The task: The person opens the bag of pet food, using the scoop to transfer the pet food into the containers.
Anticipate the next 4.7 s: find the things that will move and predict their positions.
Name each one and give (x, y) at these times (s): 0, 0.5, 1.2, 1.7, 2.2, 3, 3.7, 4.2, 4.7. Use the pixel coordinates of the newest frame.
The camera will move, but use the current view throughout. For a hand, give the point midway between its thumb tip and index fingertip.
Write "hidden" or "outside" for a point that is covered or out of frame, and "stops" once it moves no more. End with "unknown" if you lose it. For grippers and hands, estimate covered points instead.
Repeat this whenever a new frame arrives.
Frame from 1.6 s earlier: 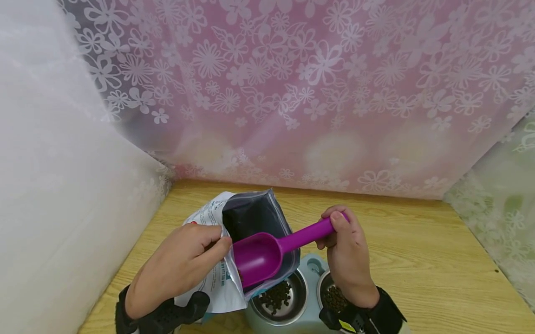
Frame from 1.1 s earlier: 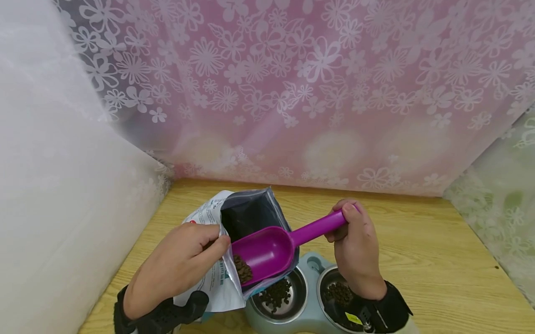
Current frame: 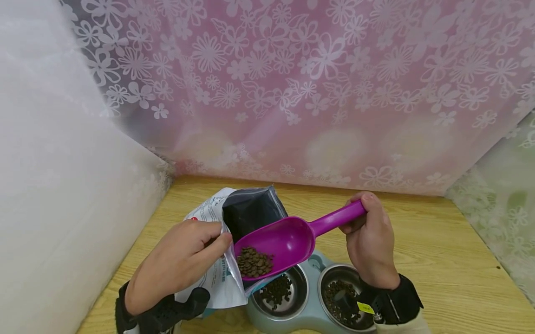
purple plastic scoop: (299, 236) (306, 234) (419, 243) (451, 255) (439, 253) (415, 265) (411, 235) (349, 229) (270, 245)
right hand: (362, 197) (373, 196) (472, 199) (516, 211) (501, 203) (464, 244) (487, 191) (435, 193) (299, 247)

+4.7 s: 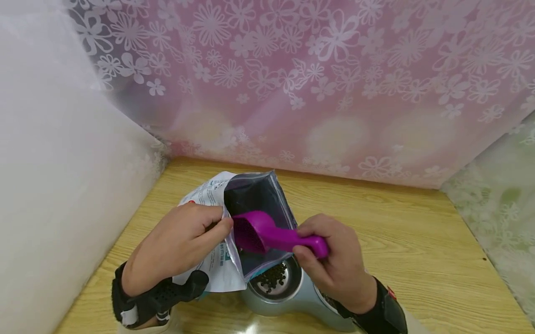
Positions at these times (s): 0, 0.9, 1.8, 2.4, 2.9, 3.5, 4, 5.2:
purple plastic scoop: (274, 237) (263, 244) (279, 233) (306, 226) (385, 231) (347, 247) (324, 268) (344, 237)
right hand: (304, 239) (281, 228) (328, 204) (377, 187) (459, 193) (396, 215) (357, 266) (351, 248)

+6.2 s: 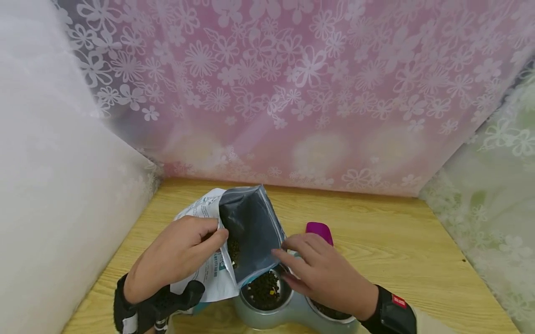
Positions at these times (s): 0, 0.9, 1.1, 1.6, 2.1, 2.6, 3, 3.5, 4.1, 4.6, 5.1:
teal and white pet food bag: (227, 246) (173, 245) (165, 249) (163, 249) (159, 253) (156, 253) (154, 253) (155, 253) (157, 253) stops
left hand: (222, 239) (174, 254) (165, 253) (157, 241) (153, 245) (149, 244) (143, 245) (144, 243) stops
right hand: (282, 268) (181, 241) (177, 228) (165, 231) (166, 235) (171, 227) (175, 219) (180, 211) (188, 207) (194, 198) (201, 190)

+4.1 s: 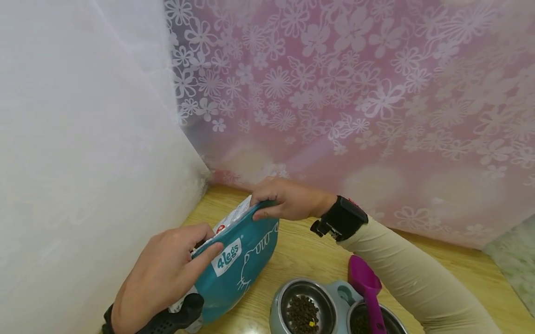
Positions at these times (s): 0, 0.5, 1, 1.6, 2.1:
teal and white pet food bag: (230, 259) (230, 259) (231, 257) (231, 258) (220, 249)
left hand: (222, 249) (222, 249) (224, 249) (224, 248) (206, 223)
right hand: (258, 218) (262, 210) (267, 204) (276, 194) (249, 173)

